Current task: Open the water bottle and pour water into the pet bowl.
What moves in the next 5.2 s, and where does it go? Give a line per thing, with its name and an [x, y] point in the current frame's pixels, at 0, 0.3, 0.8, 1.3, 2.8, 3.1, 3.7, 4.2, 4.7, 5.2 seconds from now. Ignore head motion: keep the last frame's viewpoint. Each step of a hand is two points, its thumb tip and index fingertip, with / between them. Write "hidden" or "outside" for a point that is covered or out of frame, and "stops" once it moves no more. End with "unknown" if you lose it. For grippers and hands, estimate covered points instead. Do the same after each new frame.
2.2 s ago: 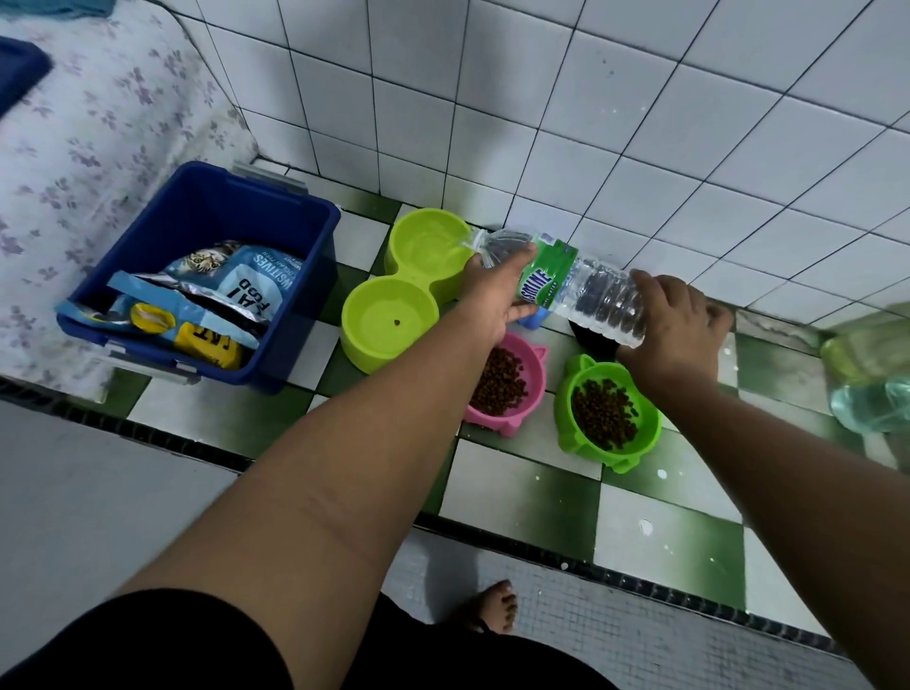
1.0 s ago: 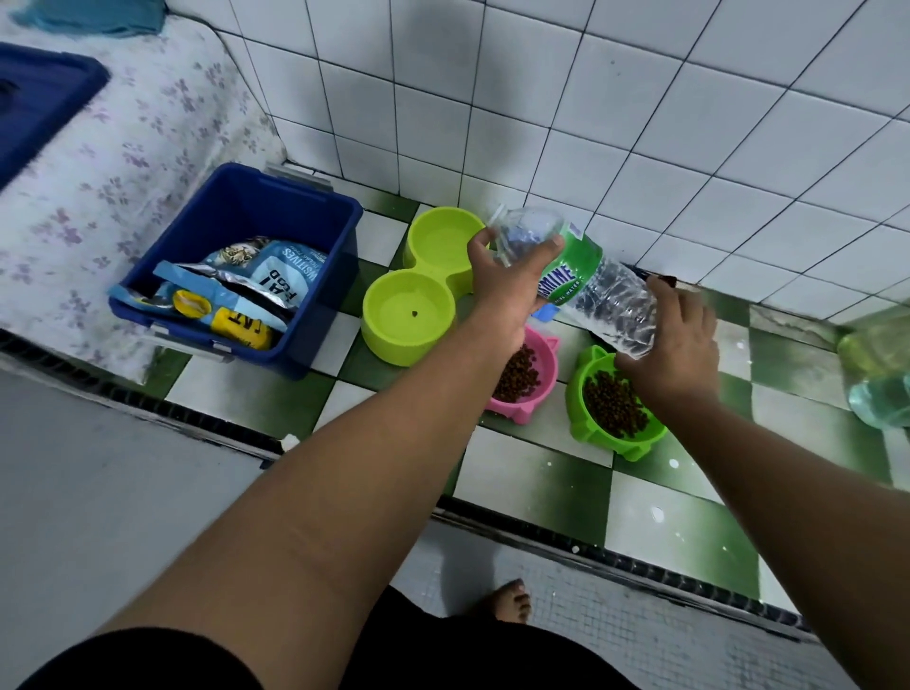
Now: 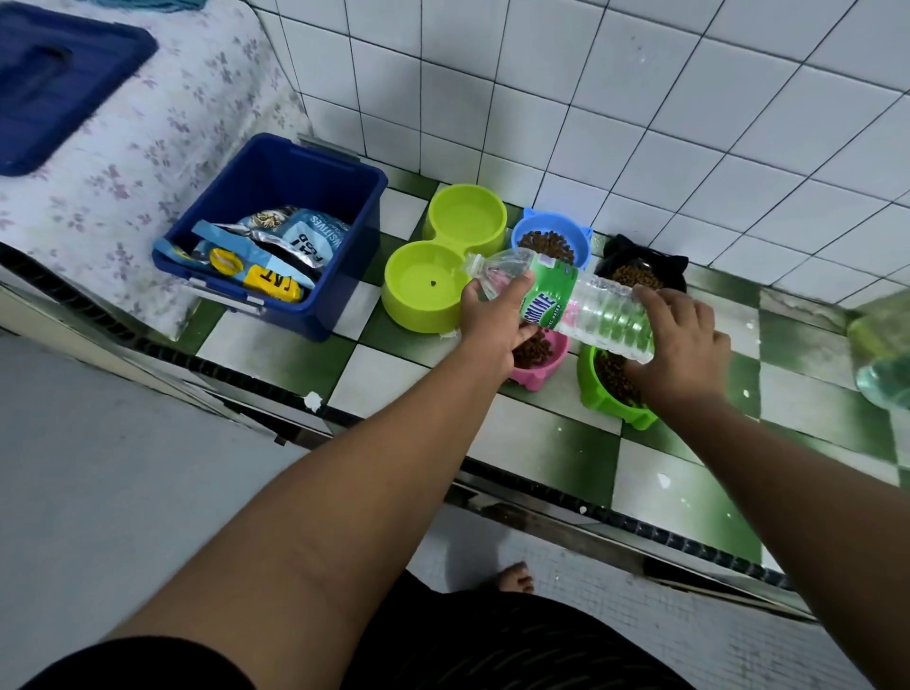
clear plastic water bottle with green label: [566, 300] [565, 299] [567, 303] [567, 305] [815, 279] outside outside outside outside outside
white bottle cap: hidden hidden hidden hidden [883, 499] outside outside outside outside outside
left hand: [535, 279]/[487, 279] [532, 282]/[492, 283] [534, 285]/[495, 287] [534, 289]/[493, 290] [886, 314]/[827, 247] outside outside outside outside outside
right hand: [633, 367]/[641, 292] [635, 366]/[641, 290] [640, 367]/[645, 292] [640, 370]/[645, 295] [724, 373]/[807, 350] [808, 414]/[893, 409] [836, 506]/[818, 485] outside outside outside

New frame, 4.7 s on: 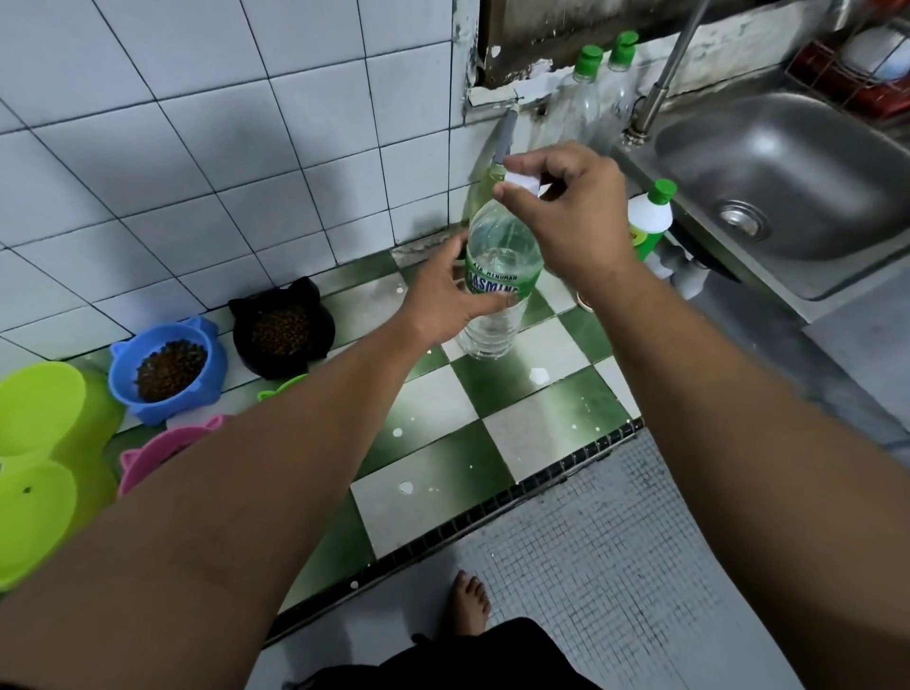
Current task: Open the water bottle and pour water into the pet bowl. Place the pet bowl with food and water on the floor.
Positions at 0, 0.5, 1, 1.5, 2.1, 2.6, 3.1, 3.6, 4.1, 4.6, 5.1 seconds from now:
pink cat-ear bowl: [164, 452] [164, 452] [164, 452] [164, 452] [196, 476] [198, 485] [84, 598] outside hidden hidden hidden
green cat-ear bowl: [284, 387] [284, 387] [284, 387] [284, 387] [288, 431] [291, 430] [209, 506] outside outside hidden hidden
left hand: [523, 299]/[490, 236] [515, 300]/[483, 241] [516, 301]/[483, 239] [249, 369]/[242, 357] [166, 502]/[144, 497] [142, 511]/[132, 490] [3, 667]/outside outside unknown
right hand: [499, 184]/[507, 163] [521, 193]/[518, 182] [495, 181]/[548, 181] [338, 351]/[359, 335] [322, 429]/[343, 400] [338, 415]/[331, 382] [271, 468]/[259, 426] outside outside unknown

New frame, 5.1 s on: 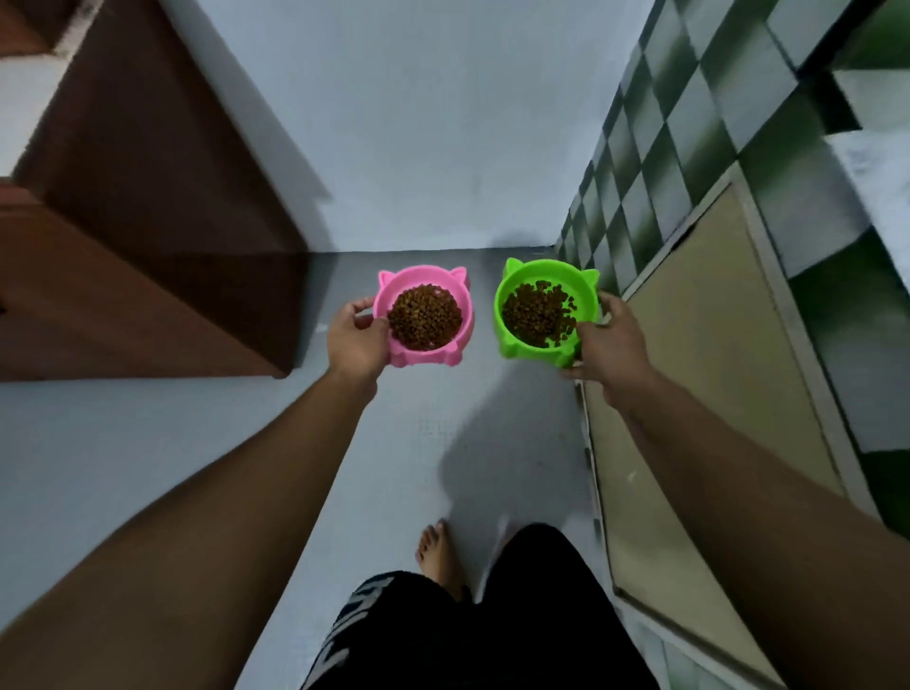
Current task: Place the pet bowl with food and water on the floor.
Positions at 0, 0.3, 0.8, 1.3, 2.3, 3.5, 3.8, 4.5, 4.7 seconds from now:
pink cat-ear bowl: [424, 314] [427, 252] [437, 272] stops
green cat-ear bowl: [546, 310] [524, 239] [495, 262] [486, 276] stops
left hand: [386, 318]/[381, 306] [400, 252]/[393, 241] [421, 271]/[417, 264] [430, 276]/[426, 271] [442, 252]/[434, 246] [470, 389]/[466, 365] [648, 648]/[649, 592] unknown
right hand: [578, 328]/[586, 292] [548, 249]/[554, 227] [510, 269]/[514, 255] [501, 280]/[502, 268] [487, 241]/[495, 239] [544, 384]/[573, 361] [731, 684]/[784, 649] unknown

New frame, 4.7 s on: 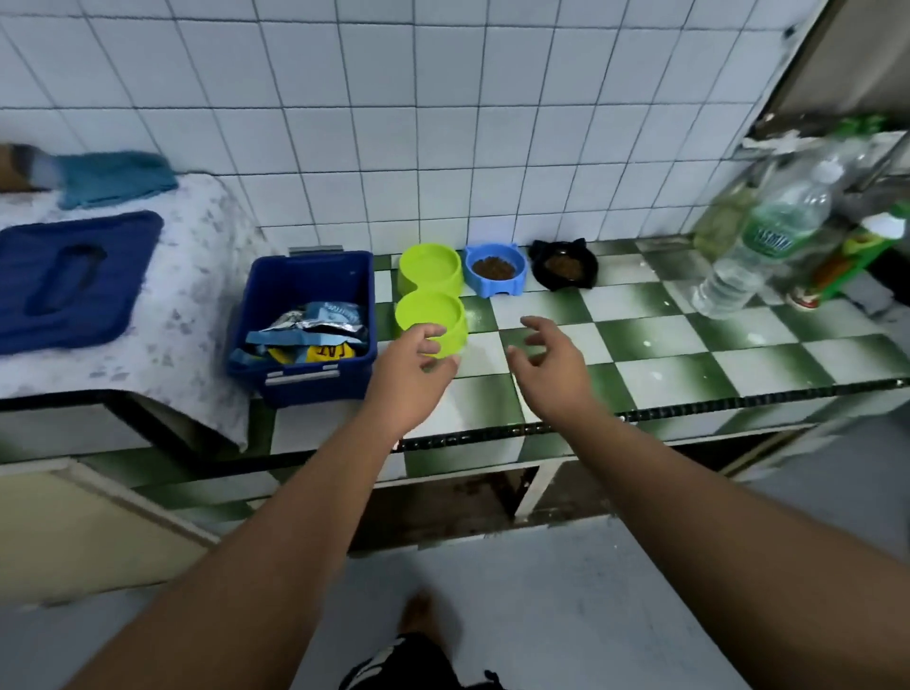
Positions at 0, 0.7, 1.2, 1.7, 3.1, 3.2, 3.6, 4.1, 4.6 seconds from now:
blue cat-ear bowl: [495, 269] [495, 269] [506, 266] [504, 268] [217, 689] outside outside outside outside
black cat-ear bowl: [563, 265] [563, 265] [569, 261] [575, 253] [331, 521] [265, 579] outside outside outside
left hand: [457, 358]/[448, 335] [521, 279]/[500, 277] [505, 276]/[488, 279] [495, 270]/[473, 265] outside outside outside outside outside
right hand: [510, 346]/[521, 321] [593, 268]/[608, 261] [587, 268]/[590, 268] [599, 258]/[596, 242] [375, 494]/[346, 454] [309, 545]/[273, 511] outside outside outside

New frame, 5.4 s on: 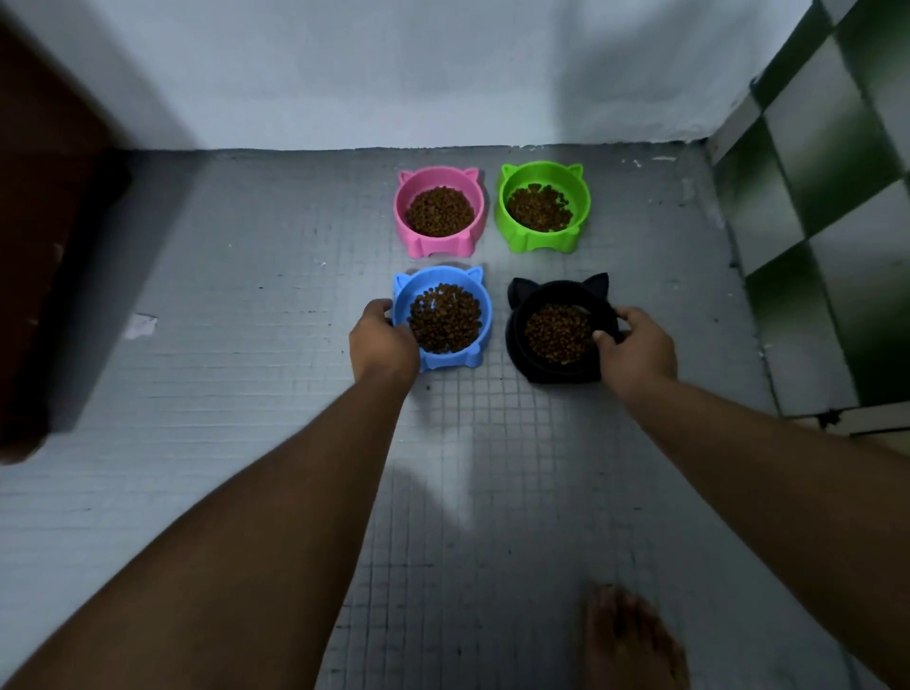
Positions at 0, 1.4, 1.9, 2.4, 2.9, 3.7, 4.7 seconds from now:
left hand: [396, 326]/[392, 306] [443, 393]/[426, 319] unknown
right hand: [600, 331]/[612, 315] [570, 290]/[641, 255] unknown

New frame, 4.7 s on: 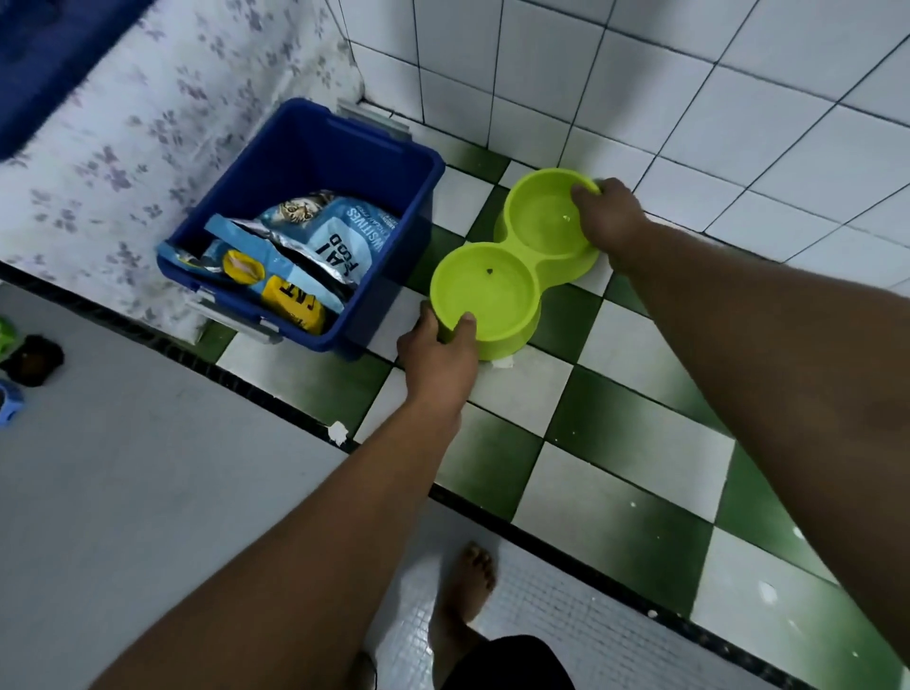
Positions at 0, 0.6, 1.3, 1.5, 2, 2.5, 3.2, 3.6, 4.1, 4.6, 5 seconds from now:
lime double pet bowl: [518, 256] [529, 280] [454, 406] [356, 458] outside outside outside outside outside outside outside
left hand: [469, 312]/[447, 295] [437, 313]/[418, 287] [325, 404]/[333, 366] [207, 443]/[231, 395] outside outside outside outside outside outside outside
right hand: [576, 184]/[589, 187] [634, 228]/[627, 234] [601, 381]/[602, 388] [517, 445]/[523, 458] [118, 472]/[133, 486] outside outside outside outside outside outside

